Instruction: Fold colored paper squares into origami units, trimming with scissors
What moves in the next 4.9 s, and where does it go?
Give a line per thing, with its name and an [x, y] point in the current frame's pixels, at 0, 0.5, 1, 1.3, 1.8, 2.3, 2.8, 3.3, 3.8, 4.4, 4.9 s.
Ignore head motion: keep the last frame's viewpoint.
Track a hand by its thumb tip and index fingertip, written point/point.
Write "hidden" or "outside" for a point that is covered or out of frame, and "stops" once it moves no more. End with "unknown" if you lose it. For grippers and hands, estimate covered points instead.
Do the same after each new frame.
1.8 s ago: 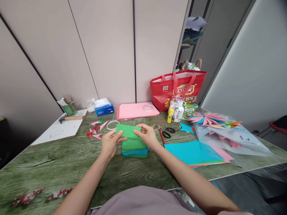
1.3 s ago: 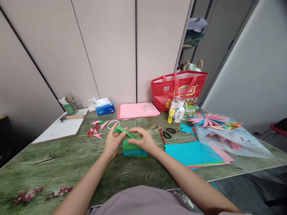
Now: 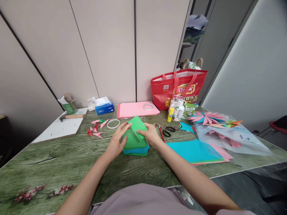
green paper square: [136, 128] [136, 129] [130, 131] stops
left hand: [127, 137]/[132, 125] [135, 143]/[137, 139] [131, 137]/[120, 122] [133, 138]/[131, 133] [132, 137]/[131, 133] [130, 136]/[130, 134] [130, 136]/[129, 135] [130, 136]/[129, 135] [130, 136]/[127, 139] [131, 136]/[128, 140] [129, 133]/[127, 138]
right hand: [138, 131]/[138, 128] [137, 132]/[138, 128] [132, 143]/[130, 131] [131, 138]/[132, 131] [130, 140]/[131, 132] [131, 140]/[132, 132] [130, 140]/[132, 133] [131, 140]/[132, 135] stops

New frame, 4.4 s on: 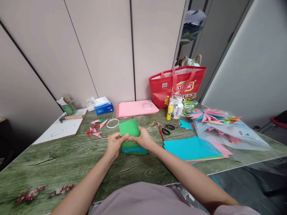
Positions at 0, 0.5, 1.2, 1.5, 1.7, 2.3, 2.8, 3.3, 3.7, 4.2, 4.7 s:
left hand: [129, 135]/[127, 139] [127, 133]/[126, 138] [123, 130]/[122, 136] [120, 129]/[120, 135] [120, 128]/[121, 131] [128, 133]/[127, 133] [129, 133]/[128, 137] [130, 135]/[130, 134] [132, 138]/[133, 135] [131, 137]/[134, 139] [134, 140]/[135, 138]
right hand: [128, 138]/[131, 133] [129, 139]/[130, 135] [131, 133]/[132, 127] [134, 131]/[134, 118] [133, 129]/[128, 126] [130, 139]/[130, 134] [132, 133]/[135, 130] [131, 133]/[138, 122] [130, 133]/[134, 126] stops

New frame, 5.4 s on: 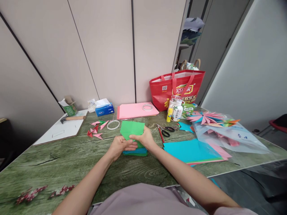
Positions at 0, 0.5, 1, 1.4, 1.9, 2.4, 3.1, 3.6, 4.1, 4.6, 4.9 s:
left hand: [134, 142]/[135, 142] [133, 139]/[133, 138] [133, 138]/[133, 139] [132, 138]/[132, 139] [131, 138]/[131, 139] [132, 139]/[128, 145] [123, 130]/[123, 126] [125, 133]/[125, 127] [127, 136]/[126, 124] unknown
right hand: [130, 136]/[135, 127] [132, 136]/[132, 130] [132, 139]/[132, 131] [134, 137]/[135, 134] [134, 134]/[134, 133] [138, 129]/[141, 123] [135, 132]/[132, 132] [135, 134]/[129, 131] [132, 144]/[131, 139] [131, 135]/[134, 133] [130, 134]/[134, 132]

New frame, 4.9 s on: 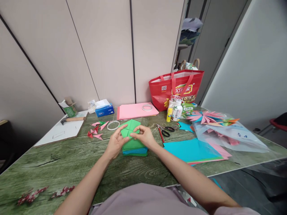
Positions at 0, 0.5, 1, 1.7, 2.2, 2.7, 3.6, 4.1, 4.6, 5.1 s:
left hand: [130, 138]/[127, 124] [129, 136]/[127, 124] [131, 139]/[129, 125] [131, 139]/[130, 128] [131, 139]/[128, 126] [131, 139]/[129, 127] [126, 133]/[125, 124] [124, 133]/[123, 127] [125, 134]/[125, 126] [128, 137]/[127, 126]
right hand: [130, 135]/[134, 133] [131, 134]/[135, 132] [131, 133]/[136, 132] [131, 134]/[136, 132] [131, 137]/[135, 131] [135, 135]/[137, 124] [137, 128]/[136, 126] [135, 137]/[129, 133] [131, 142]/[131, 135] [131, 134]/[134, 133]

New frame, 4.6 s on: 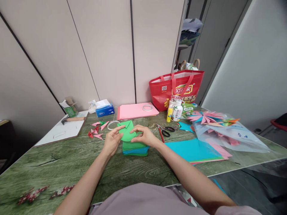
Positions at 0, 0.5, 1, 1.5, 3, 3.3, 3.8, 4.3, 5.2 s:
left hand: [126, 134]/[125, 126] [129, 137]/[128, 126] [129, 136]/[127, 126] [130, 138]/[127, 125] [130, 138]/[128, 127] [130, 138]/[128, 127] [129, 137]/[126, 125] [129, 137]/[127, 125] [127, 133]/[125, 131]
right hand: [131, 142]/[131, 134] [132, 134]/[135, 133] [131, 134]/[132, 132] [132, 133]/[133, 132] [131, 137]/[133, 132] [132, 137]/[133, 132] [136, 134]/[133, 130] [135, 134]/[133, 131] [136, 132]/[133, 130]

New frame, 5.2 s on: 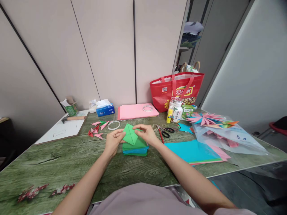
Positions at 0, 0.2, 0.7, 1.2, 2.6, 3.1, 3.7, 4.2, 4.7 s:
green paper square: [130, 134] [130, 135] [132, 139] [131, 137] [128, 130] [127, 129] [129, 128] stops
left hand: [127, 133]/[125, 131] [128, 134]/[127, 132] [129, 135]/[128, 139] [128, 133]/[127, 134] [126, 133]/[126, 128] [126, 134]/[126, 129] [128, 135]/[128, 128] [129, 136]/[130, 131] [126, 134]/[125, 134]
right hand: [137, 132]/[133, 129] [137, 132]/[132, 130] [132, 141]/[131, 133] [132, 140]/[135, 136] [132, 140]/[129, 134] [132, 137]/[128, 137] [133, 132]/[134, 133] stops

